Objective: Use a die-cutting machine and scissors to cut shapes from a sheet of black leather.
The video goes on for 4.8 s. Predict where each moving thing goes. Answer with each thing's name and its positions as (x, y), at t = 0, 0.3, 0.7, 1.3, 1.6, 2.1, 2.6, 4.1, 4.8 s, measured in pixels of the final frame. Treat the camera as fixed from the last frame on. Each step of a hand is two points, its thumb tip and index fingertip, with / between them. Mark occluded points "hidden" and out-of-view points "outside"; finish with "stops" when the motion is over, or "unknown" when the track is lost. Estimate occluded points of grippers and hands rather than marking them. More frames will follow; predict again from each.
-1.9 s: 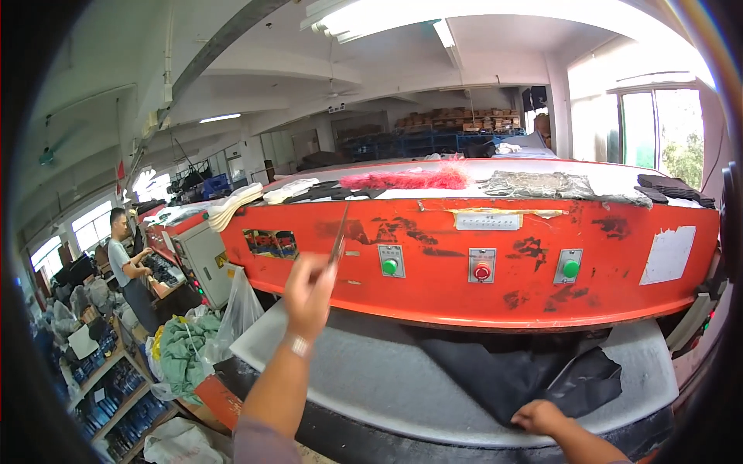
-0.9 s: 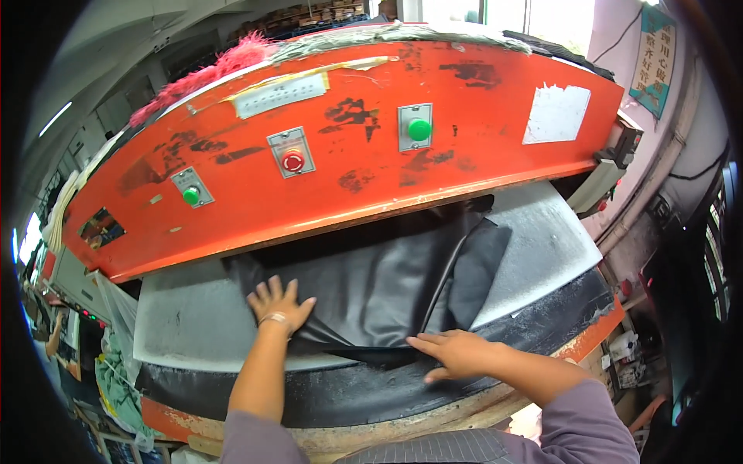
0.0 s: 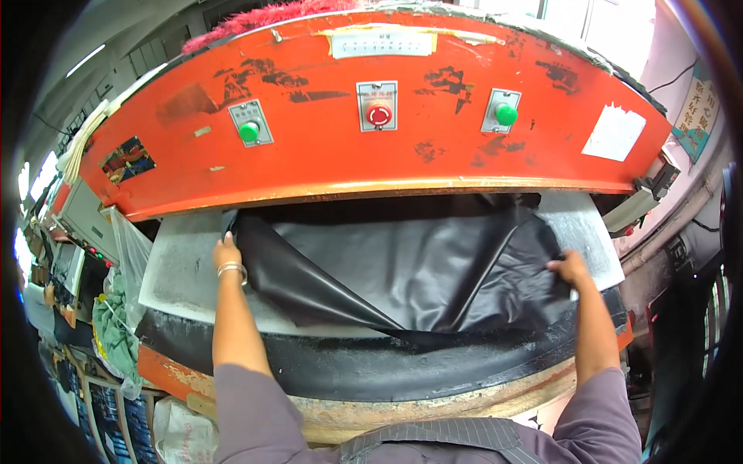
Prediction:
black leather sheet: (395, 273) (449, 275) (428, 276) (366, 312) (369, 315) (361, 314) (399, 296) (485, 272) (389, 292)
left hand: (229, 230)/(224, 239) (251, 267)/(248, 270) (323, 248)/(312, 219) (244, 368)/(250, 358) (217, 382)/(211, 372) (223, 312)/(222, 320) (217, 290)/(220, 297) (425, 262)/(412, 235) (266, 327)/(242, 325)
right hand: (549, 268)/(564, 258) (630, 298)/(634, 303) (528, 296)/(534, 270) (518, 348)/(495, 340) (481, 412)/(474, 398) (511, 324)/(512, 298) (482, 285)/(489, 259) (578, 210)/(589, 205) (567, 228)/(576, 216)

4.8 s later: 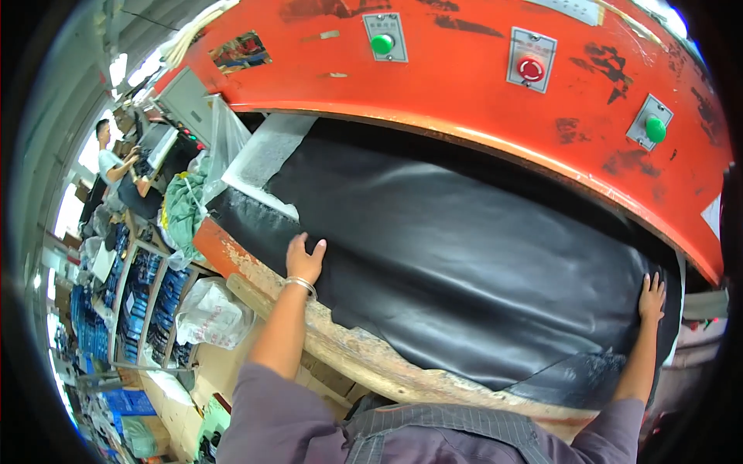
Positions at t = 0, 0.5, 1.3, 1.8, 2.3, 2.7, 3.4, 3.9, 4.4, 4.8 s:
black leather sheet: (459, 255) (403, 251) (285, 259) stops
large bell-shaped steel cutting die: hidden hidden outside outside outside outside (222, 461) outside outside outside
left hand: (323, 241)/(300, 232) (317, 267)/(318, 267) (389, 455)/(390, 440) outside (248, 462)/outside (233, 451)/(228, 456) (230, 446)/(234, 448) outside outside outside
right hand: (641, 277)/(654, 270) (613, 339)/(609, 350) (569, 205)/(589, 204) (354, 293)/(349, 271) (354, 290)/(366, 276) (333, 316)/(352, 308) (347, 306)/(366, 290) (233, 319)/(223, 304) outside outside

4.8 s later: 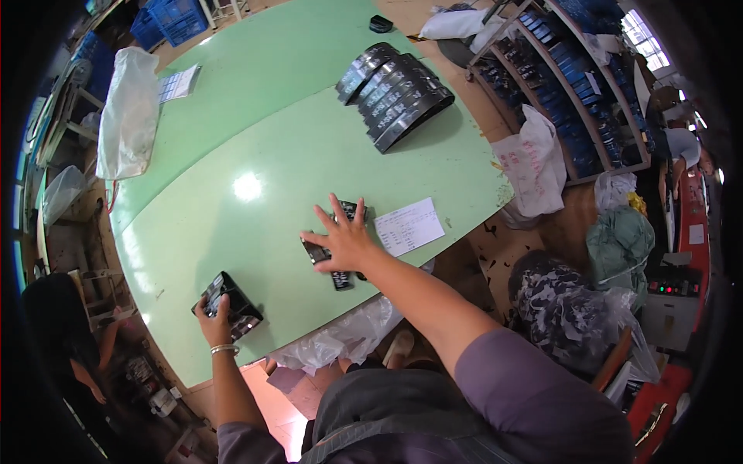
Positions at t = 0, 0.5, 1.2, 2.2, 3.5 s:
large bell-shaped steel cutting die: (229, 306) (231, 309) (252, 303) (253, 326) (562, 357)
bunch of small black cutting dies: (342, 223) (412, 166) (456, 163) (456, 163) hidden
small black cutting die: (346, 277) (346, 277) (349, 260) (468, 222) hidden
left hand: (223, 296)/(205, 297) (214, 304)/(204, 303) (229, 301)/(223, 299) (241, 323)/(233, 315) (513, 267)/(503, 249)
right hand: (319, 273)/(303, 237) (395, 179)/(410, 148) (349, 285)/(338, 265) (262, 299)/(268, 279) (573, 352)/(569, 343)

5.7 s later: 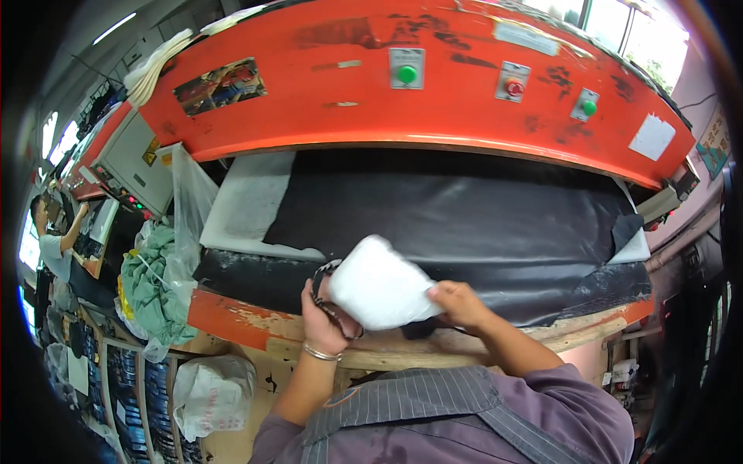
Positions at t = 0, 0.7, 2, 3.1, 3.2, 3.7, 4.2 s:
large bell-shaped steel cutting die: (331, 299) (359, 298) (292, 220) (290, 221) (290, 218) (298, 217) (284, 217)
left hand: (304, 282)/(338, 267) (322, 305)/(335, 296) (269, 227)/(262, 200) (268, 226)/(255, 198) (267, 229)/(254, 202) (260, 230)/(256, 208) (259, 236)/(256, 213)
right hand: (427, 290)/(428, 302) (546, 40)/(528, 43) (314, 226)/(294, 209) (279, 216)/(281, 218) (281, 212)/(283, 211) (313, 214)/(319, 214) (308, 244)/(314, 217)

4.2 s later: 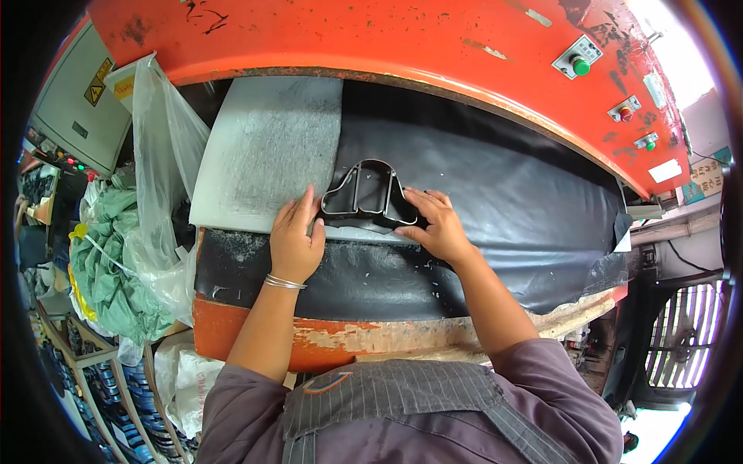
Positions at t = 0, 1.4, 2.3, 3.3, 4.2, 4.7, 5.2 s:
large bell-shaped steel cutting die: (369, 194) hidden hidden (419, 226) (441, 179) (442, 193) (457, 192)
left hand: (316, 222)/(310, 185) (550, 216)/(549, 205) (514, 285)/(505, 285) (482, 354)/(468, 352) (393, 237)/(381, 200) (383, 206)/(366, 167) (383, 208)/(371, 173)
right hand: (399, 231)/(407, 192) (632, 147)/(640, 147) (554, 293)/(552, 269) (527, 368)/(519, 352) (456, 186)/(469, 154) (436, 225)/(451, 189) (439, 228)/(454, 193)

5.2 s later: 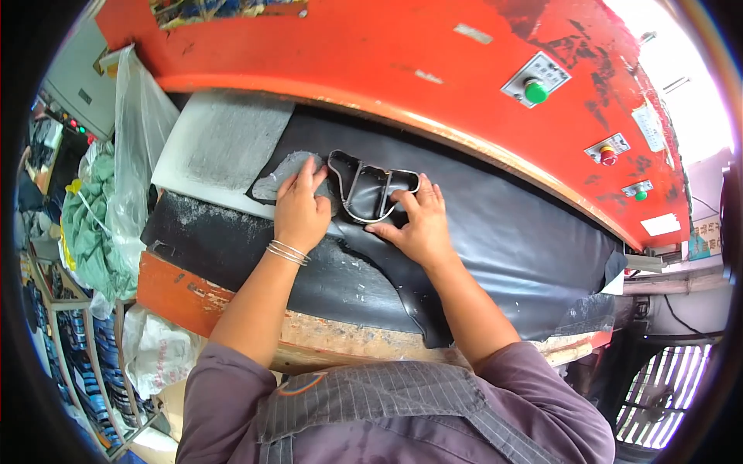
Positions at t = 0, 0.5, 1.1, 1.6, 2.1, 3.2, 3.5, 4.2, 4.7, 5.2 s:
large bell-shaped steel cutting die: (371, 187) (521, 266) (521, 266) (521, 266) (422, 142) (438, 188) (437, 187) (437, 187) (437, 187) (434, 234)
left hand: (316, 196)/(309, 158) (561, 228)/(556, 217) (413, 347)/(400, 340) (409, 345)/(389, 344) (371, 231)/(381, 197) (394, 204)/(393, 172) (399, 183)/(388, 144) (469, 295)/(456, 300) (454, 338)/(441, 340) (411, 305)/(410, 271)
right hand: (371, 229)/(396, 195) (676, 274)/(679, 259) (460, 375)/(464, 337) (467, 330)/(451, 309) (419, 136)/(420, 121) (448, 229)/(465, 190) (532, 214)/(562, 187) (494, 331)/(496, 286) (477, 360)/(474, 345) (442, 213)/(438, 206)

